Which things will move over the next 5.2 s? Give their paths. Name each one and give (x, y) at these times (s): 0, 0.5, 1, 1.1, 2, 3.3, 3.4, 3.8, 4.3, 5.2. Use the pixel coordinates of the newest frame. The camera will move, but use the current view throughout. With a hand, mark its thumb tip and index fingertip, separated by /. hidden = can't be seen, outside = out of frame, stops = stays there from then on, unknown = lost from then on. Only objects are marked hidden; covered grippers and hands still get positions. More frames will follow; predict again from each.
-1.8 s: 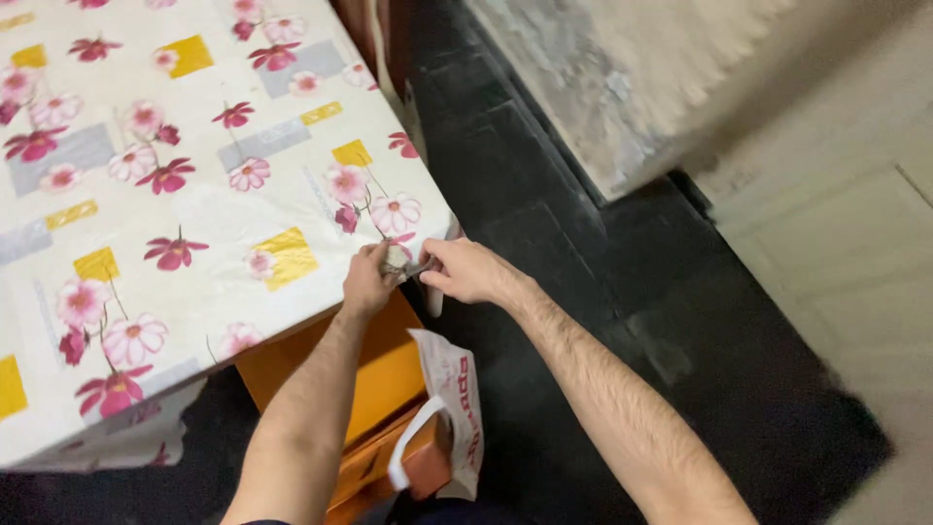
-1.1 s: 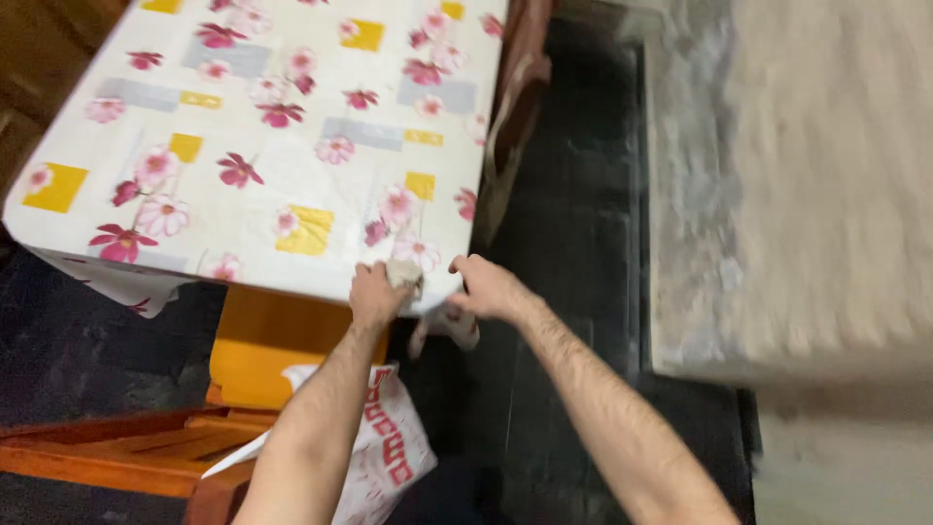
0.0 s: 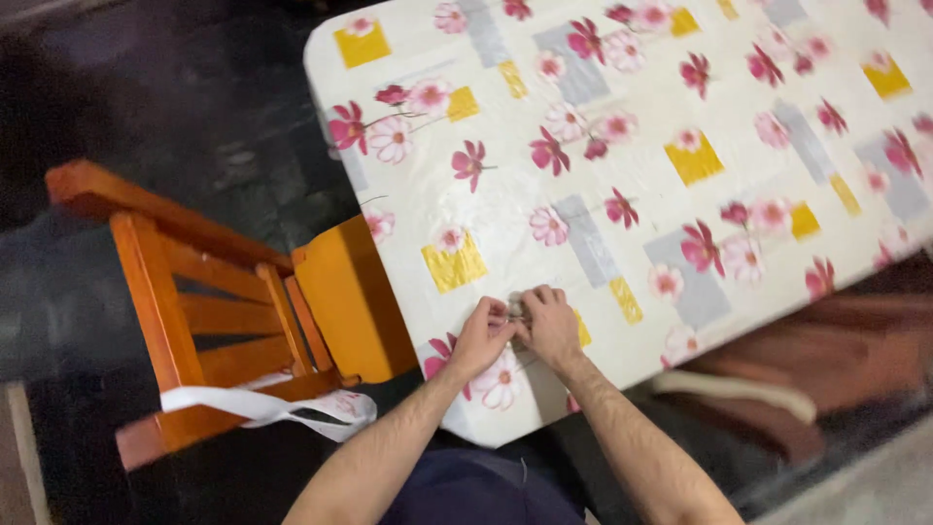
small crumpled off-white cleaning cloth: (518, 309) (578, 264) (515, 329) (562, 296) (533, 283) (511, 367) (527, 363) (568, 341) (565, 320) (595, 284)
left hand: (516, 326)/(505, 309) (510, 332)/(506, 327) (468, 315)/(460, 314) (478, 320)/(471, 317) (480, 322)/(475, 318) (511, 319)/(506, 314) (521, 323)/(517, 317) (551, 340)/(543, 323) (566, 287)/(555, 294) (541, 300)/(530, 296)
right hand: (518, 324)/(524, 307) (564, 265)/(566, 262) (509, 343)/(504, 335) (550, 307)/(553, 306) (522, 286)/(520, 281) (508, 381)/(509, 355) (526, 379)/(532, 353) (575, 361)/(583, 336) (567, 327)/(575, 313) (584, 299)/(602, 270)

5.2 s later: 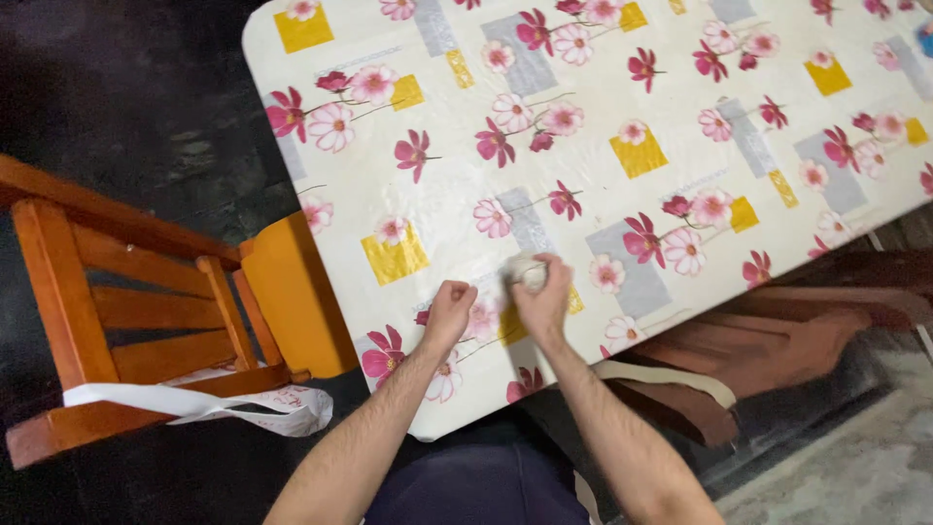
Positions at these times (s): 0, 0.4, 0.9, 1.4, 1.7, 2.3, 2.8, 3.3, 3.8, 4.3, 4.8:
small crumpled off-white cleaning cloth: (528, 273) (532, 258) (527, 201) (459, 151) (388, 182) (477, 242) (411, 180) (399, 345) (442, 268) (431, 369) (554, 281)
left hand: (479, 289)/(470, 286) (475, 292)/(473, 291) (472, 291)/(455, 278) (435, 240)/(412, 222) (407, 230)/(373, 204) (423, 269)/(393, 211) (374, 219)/(347, 207) (419, 255)/(396, 235) (406, 276)/(392, 255) (432, 288)/(414, 264) (503, 253)/(482, 231)
right hand: (518, 288)/(535, 259) (517, 267)/(535, 250) (514, 209)/(537, 188) (443, 162)/(464, 139) (378, 195)/(381, 170) (479, 257)/(470, 229) (397, 193)/(400, 174) (390, 363)/(390, 340) (426, 270)/(435, 260) (444, 387)/(423, 367) (550, 291)/(551, 270)

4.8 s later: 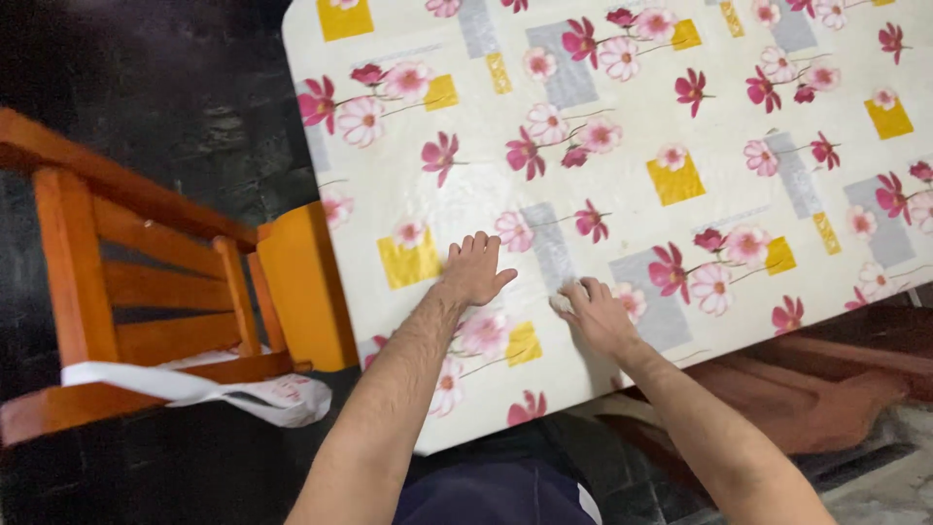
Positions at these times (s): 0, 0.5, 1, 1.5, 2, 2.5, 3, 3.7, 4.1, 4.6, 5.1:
small crumpled off-white cleaning cloth: (566, 303) (639, 205) (617, 261) (617, 183) (592, 284) (625, 291) (636, 290) (881, 281) (921, 248) outside outside
left hand: (515, 270)/(497, 244) (540, 239)/(520, 218) (554, 211)/(541, 191) (538, 219)/(525, 202) (578, 216)/(569, 202) (570, 247)/(557, 231) (572, 315)/(559, 291) (748, 313)/(745, 280) outside/(889, 227) outside outside/(901, 164)
right hand: (560, 314)/(564, 292) (627, 212)/(642, 197) (611, 275)/(606, 259) (604, 183)/(612, 171) (583, 299)/(585, 281) (617, 303)/(622, 280) (633, 303)/(639, 274) (866, 309)/(872, 268) (917, 254)/outside outside (920, 163)/(920, 160)

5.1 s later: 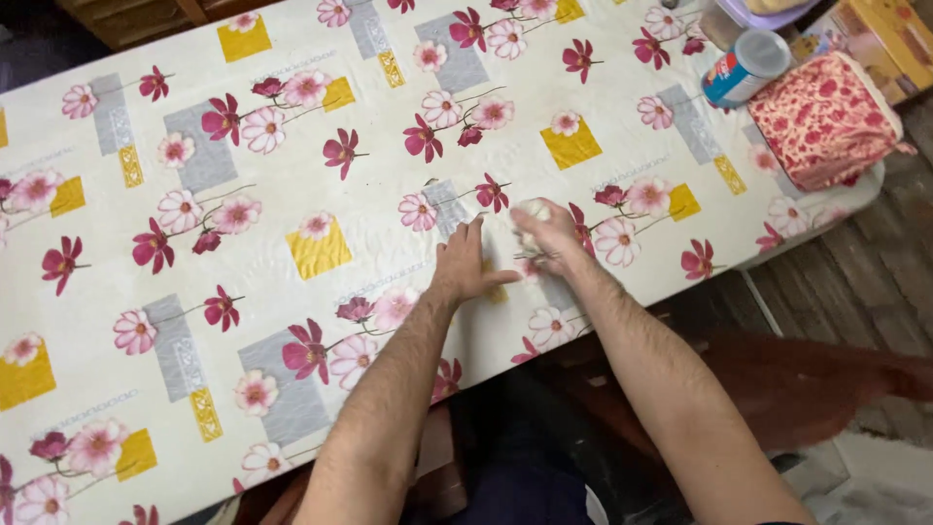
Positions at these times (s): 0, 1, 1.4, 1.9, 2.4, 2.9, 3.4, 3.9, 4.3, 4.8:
small crumpled off-white cleaning cloth: (532, 222) (547, 218) (490, 180) (507, 255) (558, 162) (486, 195) (602, 184) (533, 146) (547, 208) (618, 135)
left hand: (525, 279)/(480, 218) (526, 257)/(509, 228) (515, 240)/(444, 191) (508, 202)/(464, 175) (504, 221)/(467, 187) (448, 187)/(437, 169) (503, 186)/(476, 161) (494, 184)/(476, 160) (511, 184)/(489, 176) (510, 180)/(483, 154)
right hand: (507, 214)/(519, 208) (537, 232)/(551, 203) (474, 191)/(484, 171) (499, 276)/(497, 257) (547, 175)/(555, 154) (477, 211)/(481, 194) (585, 189)/(600, 181) (522, 156)/(529, 138) (547, 218)/(549, 200) (604, 140)/(618, 130)

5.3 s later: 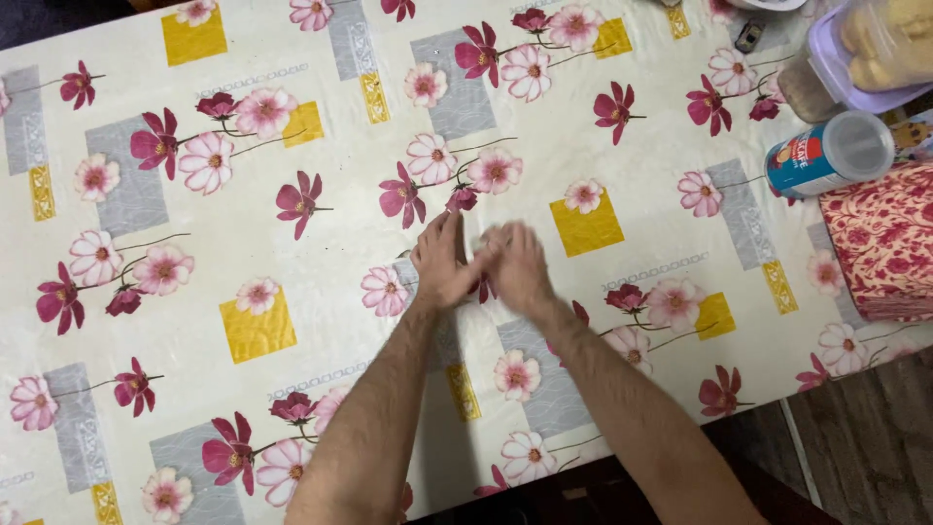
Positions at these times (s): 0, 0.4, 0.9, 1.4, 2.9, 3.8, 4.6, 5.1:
small crumpled off-white cleaning cloth: (496, 241) (555, 331) (608, 171) (554, 274) (614, 239) (486, 264) (646, 218) (690, 244)
left hand: (496, 249)/(457, 213) (493, 272)/(466, 222) (487, 277)/(468, 220) (486, 277)/(465, 222) (488, 279)/(467, 221) (469, 256)/(462, 225) (475, 306)/(463, 231) (471, 302)/(462, 229)
right hand: (479, 255)/(485, 245) (545, 325)/(550, 319) (596, 176)/(615, 161) (541, 283)/(554, 266) (602, 242)/(622, 237) (475, 276)/(483, 267) (635, 230)/(635, 218) (680, 248)/(685, 241)

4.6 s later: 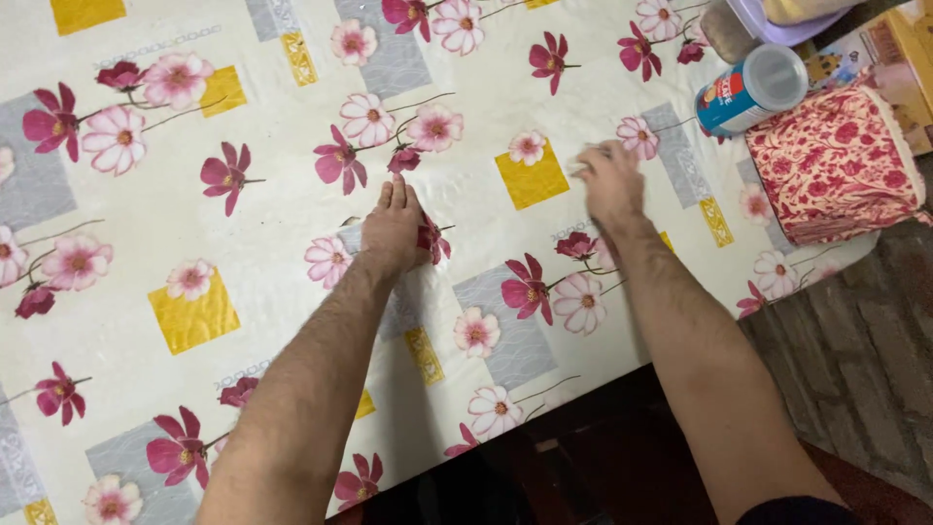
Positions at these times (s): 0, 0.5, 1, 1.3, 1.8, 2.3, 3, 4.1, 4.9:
small crumpled off-white cleaning cloth: (589, 162) (633, 185) (495, 253) (575, 290) (644, 175) (465, 126) (388, 268) (364, 181) (421, 304)
left hand: (429, 264)/(409, 188) (426, 260)/(409, 187) (431, 261)/(410, 185) (432, 259)/(411, 185) (432, 251)/(412, 185) (418, 240)/(410, 183) (407, 285)/(390, 214) (309, 269)/(296, 271) (332, 257)/(308, 258)
right hand: (580, 174)/(579, 163) (624, 190)/(628, 182) (487, 266)/(486, 256) (569, 298)/(566, 291) (637, 185)/(639, 175) (450, 139)/(459, 125) (371, 297)/(381, 287) (352, 197)/(360, 175) (418, 321)/(422, 322)

